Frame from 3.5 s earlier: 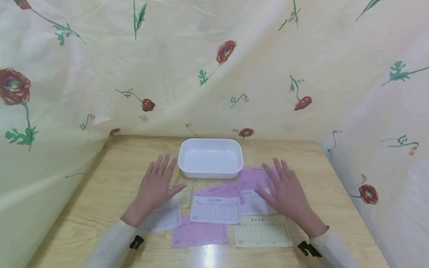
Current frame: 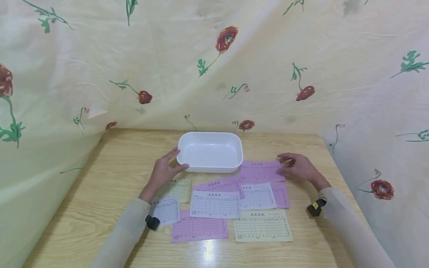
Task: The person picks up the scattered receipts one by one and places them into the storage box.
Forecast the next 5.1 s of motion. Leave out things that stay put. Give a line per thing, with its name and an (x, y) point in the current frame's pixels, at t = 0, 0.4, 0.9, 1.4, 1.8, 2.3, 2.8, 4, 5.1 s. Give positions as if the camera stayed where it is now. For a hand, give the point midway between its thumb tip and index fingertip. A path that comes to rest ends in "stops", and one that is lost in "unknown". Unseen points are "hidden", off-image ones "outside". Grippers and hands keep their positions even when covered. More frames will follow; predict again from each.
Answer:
pink paper receipt: (262, 171) (262, 171) (262, 172) (264, 170) (265, 170) (267, 168) (269, 163) (275, 142) (253, 132)
right hand: (284, 164) (283, 166) (284, 166) (285, 165) (287, 164) (290, 161) (294, 157) (304, 139) (279, 128)

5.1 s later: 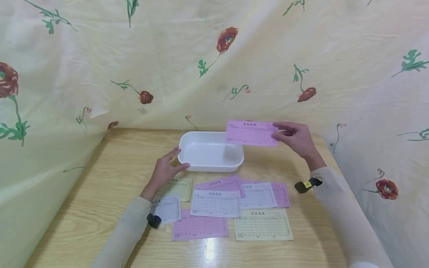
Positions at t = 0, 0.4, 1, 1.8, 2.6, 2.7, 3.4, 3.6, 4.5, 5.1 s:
pink paper receipt: (252, 133) (241, 132) (225, 137) (213, 146) (207, 150) (206, 151) (203, 156) stops
right hand: (280, 130) (268, 129) (251, 133) (237, 139) (227, 143) (226, 144) (224, 146) (225, 146) (244, 144) (270, 152)

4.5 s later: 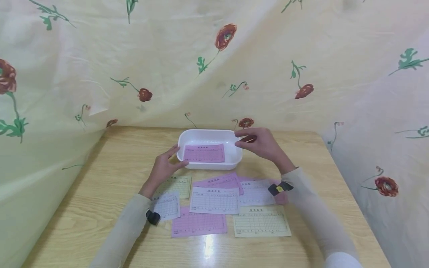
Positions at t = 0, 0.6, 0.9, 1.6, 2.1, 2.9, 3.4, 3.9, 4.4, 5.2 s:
pink paper receipt: (280, 197) (280, 197) (280, 197) (280, 197) (280, 197) (277, 191) (277, 190) (277, 186) (275, 180) (276, 166)
right hand: (243, 140) (269, 149) (278, 157) (289, 171) (290, 179) (287, 182) (286, 183) (289, 179) (293, 174) (304, 160)

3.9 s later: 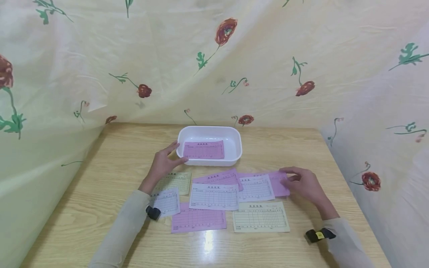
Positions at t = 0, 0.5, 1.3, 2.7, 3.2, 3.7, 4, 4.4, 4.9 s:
pink paper receipt: (277, 184) (274, 178) (276, 163) (264, 136) (252, 129) (237, 127) (226, 127) (218, 129) (211, 135)
right hand: (288, 177) (292, 171) (304, 157) (293, 130) (280, 123) (264, 121) (253, 121) (243, 122) (235, 127)

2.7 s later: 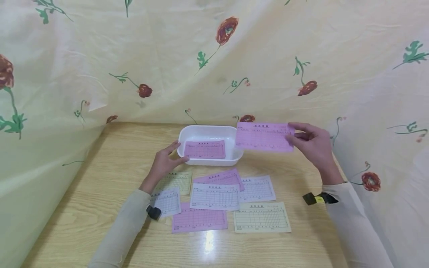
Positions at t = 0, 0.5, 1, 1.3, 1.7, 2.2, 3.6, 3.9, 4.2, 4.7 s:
pink paper receipt: (265, 137) (253, 130) (238, 128) (227, 127) (218, 129) (211, 135) (203, 150) stops
right hand: (294, 131) (282, 124) (266, 122) (254, 121) (244, 123) (236, 128) (226, 134) (228, 133) (231, 131) (245, 135)

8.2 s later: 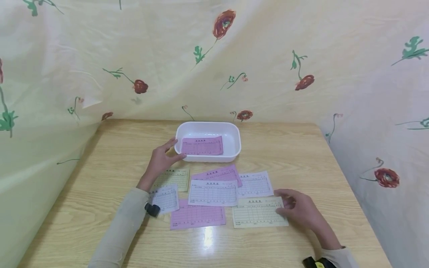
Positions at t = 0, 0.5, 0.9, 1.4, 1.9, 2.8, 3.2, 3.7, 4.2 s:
pale yellow paper receipt: (259, 211) (260, 211) (262, 209) (267, 203) (270, 192) (265, 164) (260, 151) (250, 140) (237, 131)
right hand: (283, 202) (284, 200) (286, 200) (294, 194) (298, 184) (296, 158) (291, 145) (279, 133) (265, 125)

